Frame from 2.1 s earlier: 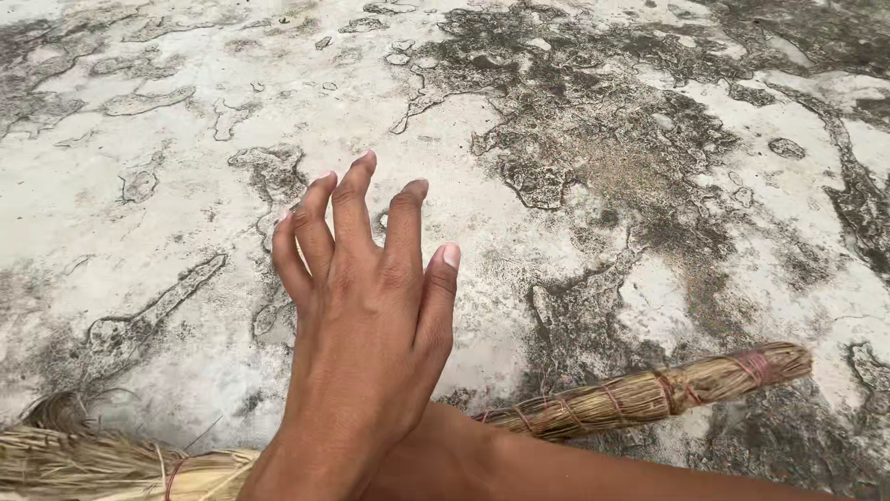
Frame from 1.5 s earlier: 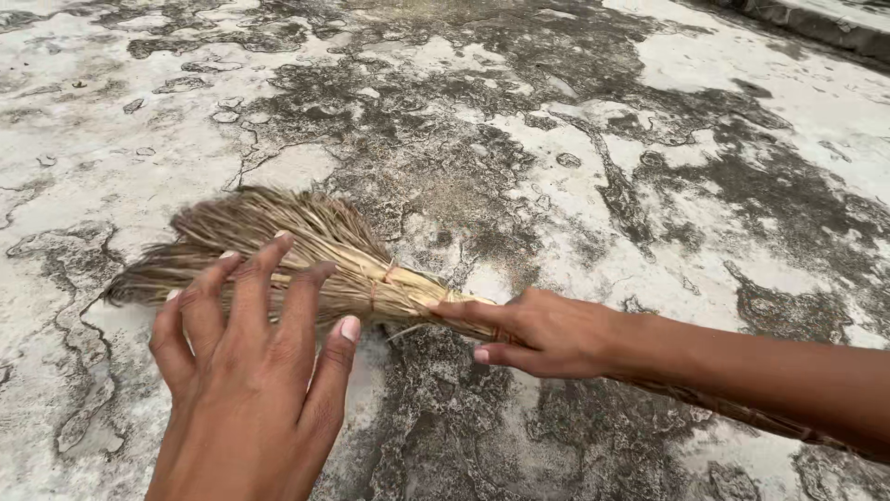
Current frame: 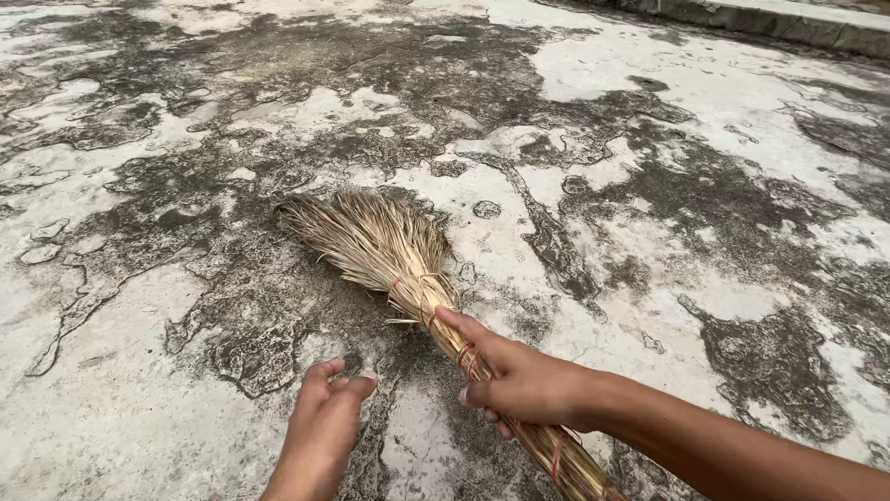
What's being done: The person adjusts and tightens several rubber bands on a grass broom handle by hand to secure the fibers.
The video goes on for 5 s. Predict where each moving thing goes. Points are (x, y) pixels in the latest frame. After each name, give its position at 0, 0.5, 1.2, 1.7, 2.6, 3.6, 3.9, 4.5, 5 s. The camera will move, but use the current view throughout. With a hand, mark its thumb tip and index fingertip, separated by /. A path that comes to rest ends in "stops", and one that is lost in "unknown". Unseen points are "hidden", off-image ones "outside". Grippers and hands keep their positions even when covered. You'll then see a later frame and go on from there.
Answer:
grass broom with red bands: (466, 351) (438, 446) (428, 441) (409, 295) outside outside (842, 405) outside (715, 338)
left hand: (370, 372)/(339, 360) (167, 354)/(98, 310) (202, 369)/(129, 318) (202, 442)/(135, 395) (595, 345)/(593, 274) outside (866, 301)/(879, 247) (693, 273)/(688, 224) (643, 254)/(633, 207)
right hand: (472, 400)/(450, 311) (468, 479)/(419, 470) outside/(311, 500) (412, 325)/(400, 288) outside outside (889, 494)/(873, 394) outside (760, 391)/(710, 302)

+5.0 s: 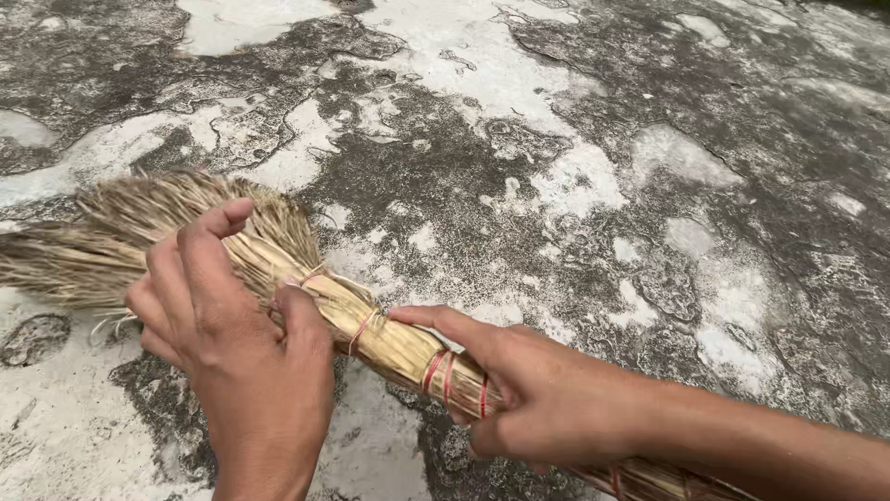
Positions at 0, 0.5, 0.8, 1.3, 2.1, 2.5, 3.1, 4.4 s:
grass broom with red bands: (438, 372) (519, 225) (322, 331) (266, 357) outside outside outside outside
left hand: (297, 298)/(250, 226) (400, 439)/(277, 328) (427, 500)/(295, 386) outside/(232, 418) unknown
right hand: (490, 440)/(431, 312) (542, 267)/(522, 177) (377, 350)/(275, 300) (304, 379)/(243, 319) outside outside outside outside

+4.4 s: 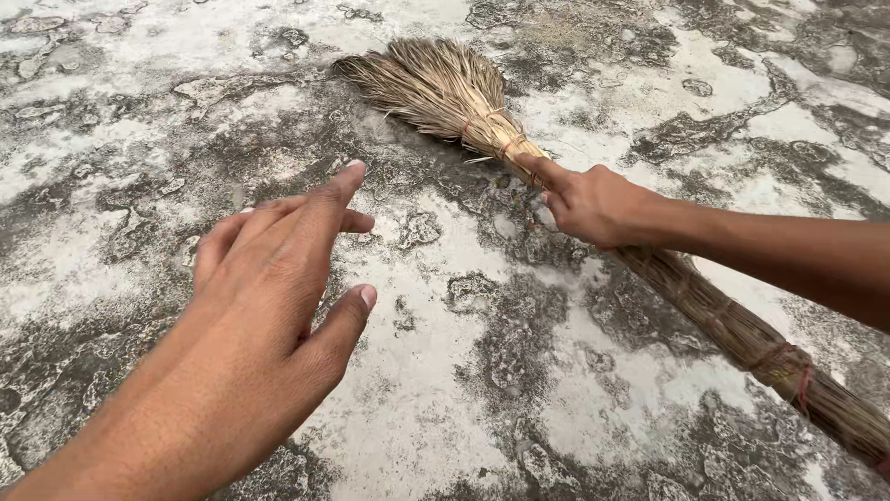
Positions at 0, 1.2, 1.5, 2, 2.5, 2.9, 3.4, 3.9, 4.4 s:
grass broom with red bands: (531, 167) (329, 338) (258, 167) (571, 248) (670, 248) outside (886, 491) outside (858, 400)
left hand: (363, 298)/(343, 182) (444, 118)/outside (398, 129)/(324, 4) (477, 147)/(437, 33) (655, 213)/(602, 128) outside outside outside (877, 444)/(826, 449)
right hand: (539, 191)/(518, 155) (392, 373)/(307, 374) (341, 274)/(336, 260) (593, 295)/(563, 265) (683, 292)/(657, 244) outside outside/(806, 499) outside (798, 441)/(874, 418)

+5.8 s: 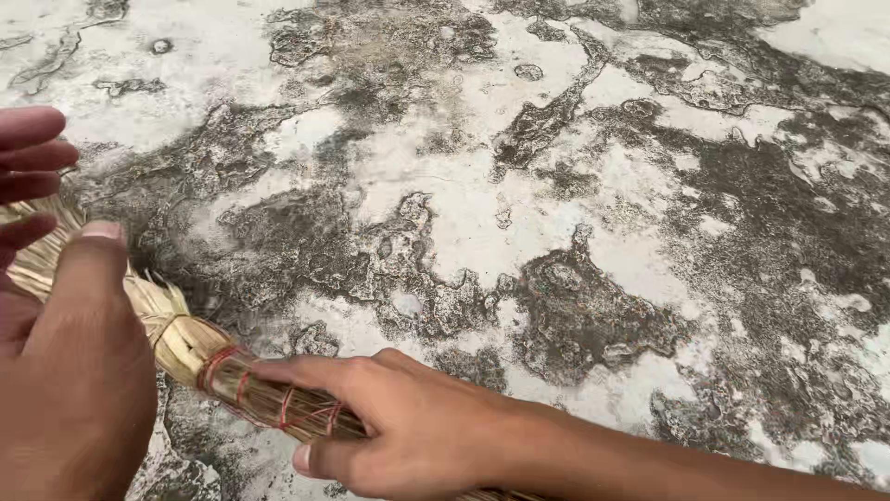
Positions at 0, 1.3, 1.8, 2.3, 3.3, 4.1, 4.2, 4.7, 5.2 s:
grass broom with red bands: (236, 379) (487, 245) (663, 294) (292, 414) (567, 288) (571, 226) (618, 268) (558, 277) (735, 305)
right hand: (325, 453)/(284, 359) (536, 286)/(514, 243) (725, 306)/(675, 285) (372, 454)/(320, 431) (646, 295)/(593, 277) (664, 270)/(649, 259) (698, 298)/(653, 296) (568, 271)/(551, 288) (740, 293)/(711, 294)

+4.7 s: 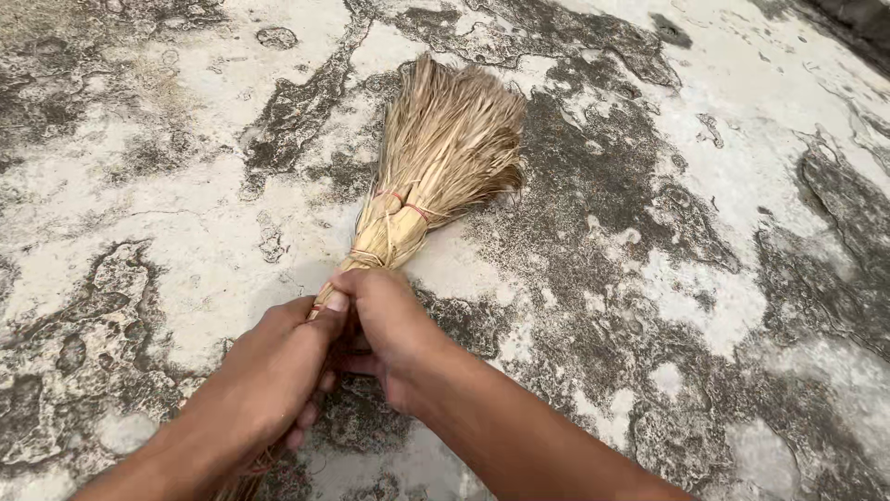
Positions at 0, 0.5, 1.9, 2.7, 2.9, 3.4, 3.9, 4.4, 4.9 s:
grass broom with red bands: (341, 285) (546, 261) (179, 293) outside (118, 368) (262, 207) (567, 238) (885, 347) (536, 249)
left hand: (343, 303)/(346, 356) (522, 272)/(500, 271) outside outside outside outside (317, 262)/(341, 211) (603, 308)/(628, 257) (505, 299)/(504, 247)
right hand: (353, 273)/(335, 301) (552, 242)/(526, 249) (156, 339)/(114, 262) (13, 361)/outside outside (244, 234)/(226, 181) (562, 260)/(515, 224) (845, 356)/outside (546, 298)/(560, 200)

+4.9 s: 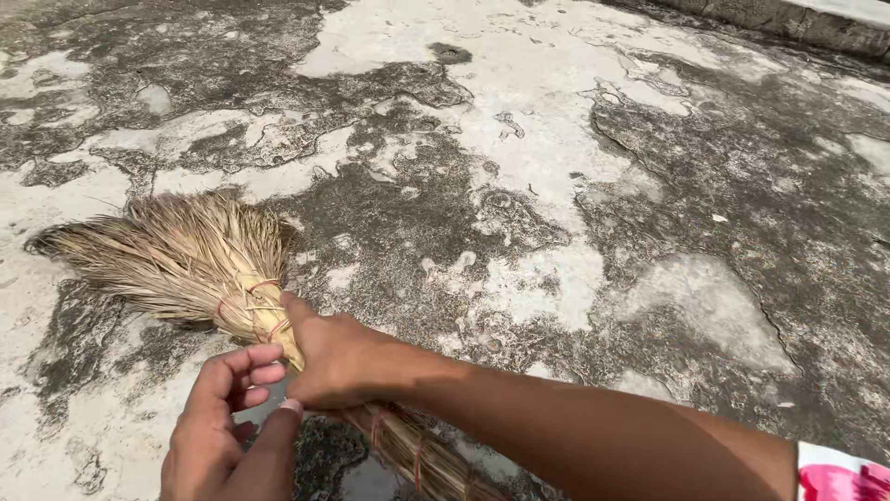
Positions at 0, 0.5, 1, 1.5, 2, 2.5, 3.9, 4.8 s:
grass broom with red bands: (288, 348) (514, 216) (102, 402) (244, 401) (196, 240) (157, 309) (88, 161) (151, 132)
left hand: (287, 409)/(271, 358) (246, 479)/(191, 416) outside outside outside outside outside outside
right hand: (310, 390)/(301, 285) (500, 252)/(516, 202) (126, 457)/(99, 342) (239, 450)/(244, 333) (186, 284)/(174, 201) (171, 354)/(89, 273) (119, 182)/(5, 187) (174, 170)/(103, 131)

